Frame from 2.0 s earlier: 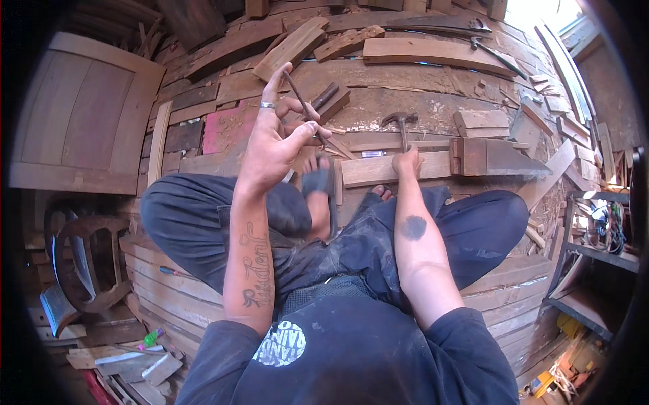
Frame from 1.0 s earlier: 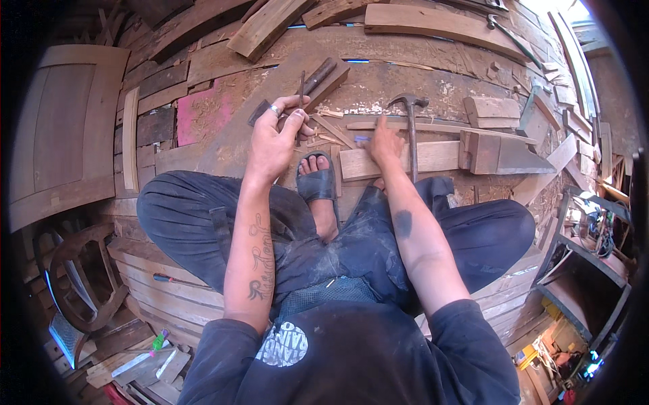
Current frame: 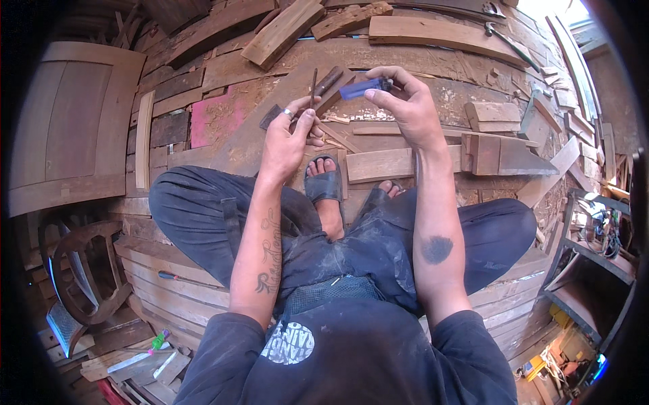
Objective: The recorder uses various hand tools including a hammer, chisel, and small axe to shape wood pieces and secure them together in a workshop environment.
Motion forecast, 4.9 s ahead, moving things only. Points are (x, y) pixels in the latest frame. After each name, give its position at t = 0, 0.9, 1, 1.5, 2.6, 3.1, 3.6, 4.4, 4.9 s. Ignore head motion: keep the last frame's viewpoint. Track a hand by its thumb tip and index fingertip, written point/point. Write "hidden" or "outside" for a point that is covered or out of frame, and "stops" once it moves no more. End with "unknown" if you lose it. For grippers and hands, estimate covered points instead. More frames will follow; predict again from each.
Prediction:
thin metal rod blade: (312, 91) (327, 100) (326, 101) (322, 103) stops
blue cigarette lighter: (363, 88) (365, 100) (365, 102) (361, 103) (356, 105) stops
left hand: (312, 111)/(317, 100) (310, 114)/(318, 109) (306, 113)/(315, 109) (303, 114)/(311, 112) (303, 114)/(308, 110) (303, 115)/(303, 111) stops
right hand: (370, 93)/(370, 75) (351, 95)/(359, 100) (351, 98)/(358, 101) (347, 103)/(353, 101) (342, 106)/(347, 100) stops

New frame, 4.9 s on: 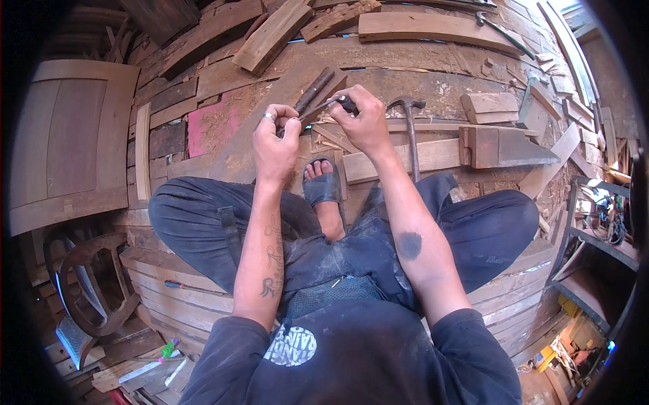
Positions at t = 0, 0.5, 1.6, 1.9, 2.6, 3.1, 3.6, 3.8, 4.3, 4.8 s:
claw hammer with dark metal shaft: (412, 134) (412, 134) (412, 127) (415, 116) (330, 110) (307, 106) (305, 135) (288, 123) (314, 123) (317, 129)
thin metal rod blade: (312, 109) hidden (276, 144) (288, 139) (288, 135) hidden hidden hidden (304, 135) (302, 132)
wide axe-like chisel with long metal handle: (306, 97) (306, 97) (306, 97) (289, 105) (286, 87) stops
right hand: (334, 106)/(339, 98) (329, 108)/(334, 100) (406, 141)/(418, 136) (411, 128)/(415, 129) (332, 127)/(336, 120) (311, 124)/(318, 118) (313, 144)/(324, 140) (301, 142)/(308, 135) (317, 140)/(327, 138) (327, 144)/(338, 146)

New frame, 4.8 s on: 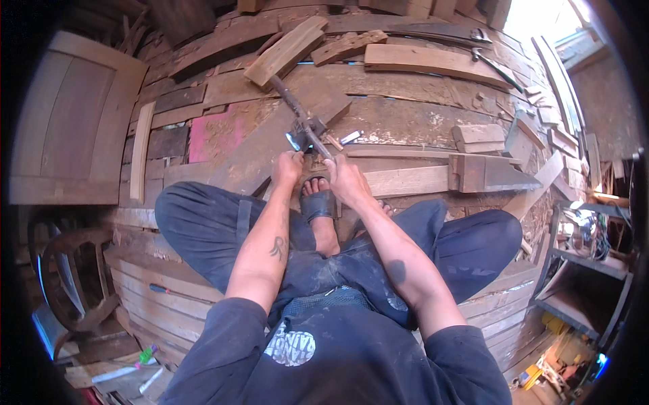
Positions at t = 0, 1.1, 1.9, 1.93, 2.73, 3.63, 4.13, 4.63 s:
claw hammer with dark metal shaft: (320, 148) (397, 140) (371, 128) (370, 127) (338, 139) (344, 126) (338, 143) (367, 91)
thin metal rod blade: (303, 150) (308, 135) (287, 127) (287, 126) (305, 129) (309, 126) stops
wide axe-like chisel with long metal handle: (295, 106) (295, 106) (244, 127) (241, 128) (252, 143) stops
left hand: (300, 152)/(299, 161) (302, 137)/(300, 140) (282, 132)/(278, 129) (280, 132)/(276, 129) (296, 137)/(294, 135) stops
right hand: (329, 162)/(338, 165) (395, 137)/(388, 148) (362, 136)/(361, 148) (361, 136)/(360, 148) (339, 151)/(347, 156) (347, 136)/(351, 138) (343, 154)/(349, 156) (361, 131)/(353, 130)

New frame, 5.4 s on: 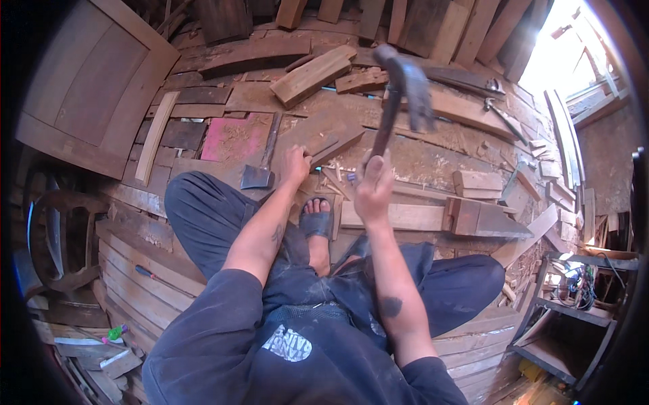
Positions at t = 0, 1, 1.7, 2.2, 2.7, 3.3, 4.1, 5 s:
claw hammer with dark metal shaft: (386, 124) (352, 161) (356, 145) (338, 167) (344, 156) (358, 146) (345, 155) (351, 156)
right hand: (373, 162)/(361, 168) (350, 177)/(354, 176) (349, 168)/(350, 171) (341, 180)/(341, 185) (341, 169)/(337, 170) (349, 165)/(348, 167) (342, 175)/(342, 175) (346, 173)/(352, 175)

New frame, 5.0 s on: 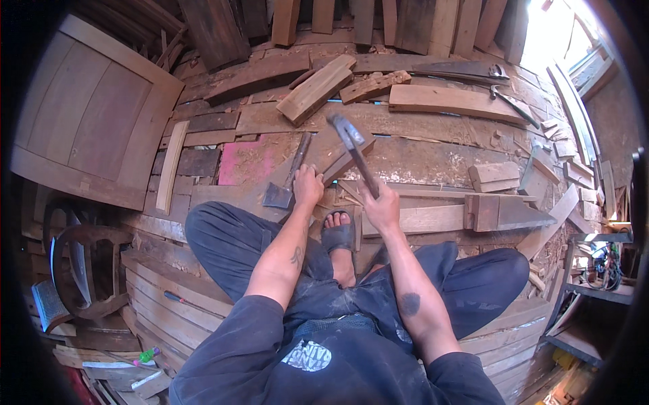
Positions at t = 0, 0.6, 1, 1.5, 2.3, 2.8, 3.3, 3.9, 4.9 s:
claw hammer with dark metal shaft: (363, 167) (367, 180) (379, 163) (377, 170) (399, 196) (400, 193) (399, 192) (401, 180) (401, 180)
thin metal rod blade: (332, 164) (333, 162) (332, 163) (332, 158) (316, 72) (318, 74) (270, 49) (346, 153) (370, 180)
round wooden tool handle: (301, 79) (301, 79) (301, 79) (301, 79) (307, 76) (307, 76) (303, 63) (355, 192) (364, 197)
left hand: (321, 176)/(315, 171) (321, 176)/(316, 168) (321, 176)/(316, 169) (321, 168)/(316, 164) (303, 77)/(303, 69) (306, 77)/(306, 74) (280, 47)/(289, 57) (340, 159)/(345, 168) (369, 166)/(376, 172)
right hand: (360, 185)/(368, 185) (366, 192)/(369, 197) (369, 179)/(372, 174) (379, 185)/(371, 198) (389, 202)/(399, 201) (390, 203)/(399, 202) (387, 198)/(397, 197) (369, 172)/(377, 163) (372, 201)/(372, 192)

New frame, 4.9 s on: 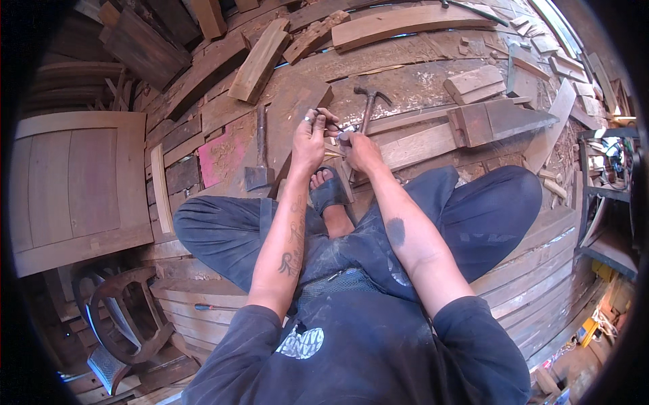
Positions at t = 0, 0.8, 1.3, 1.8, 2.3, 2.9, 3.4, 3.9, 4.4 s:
claw hammer with dark metal shaft: (366, 119) (366, 119) (366, 119) (364, 127) (399, 70) (370, 121) (377, 121) (354, 148) (352, 152)
thin metal rod blade: (330, 129) (331, 128) (330, 129) (335, 133) (336, 131) stops
left hand: (323, 114)/(333, 118) (333, 125)/(336, 122) (333, 126)/(337, 122) (336, 131)/(339, 129) (335, 132)/(338, 127) (341, 132)/(344, 124) (342, 133)/(345, 127) (343, 135)/(347, 125) (338, 134)/(341, 124)
right hand: (349, 149)/(347, 139) (349, 149)/(349, 139) (349, 150)/(350, 138) (358, 137)/(372, 130) (411, 112)/(413, 90) (414, 178)/(419, 130) (419, 175)/(423, 131) (404, 192)/(403, 151) (401, 188)/(396, 149)

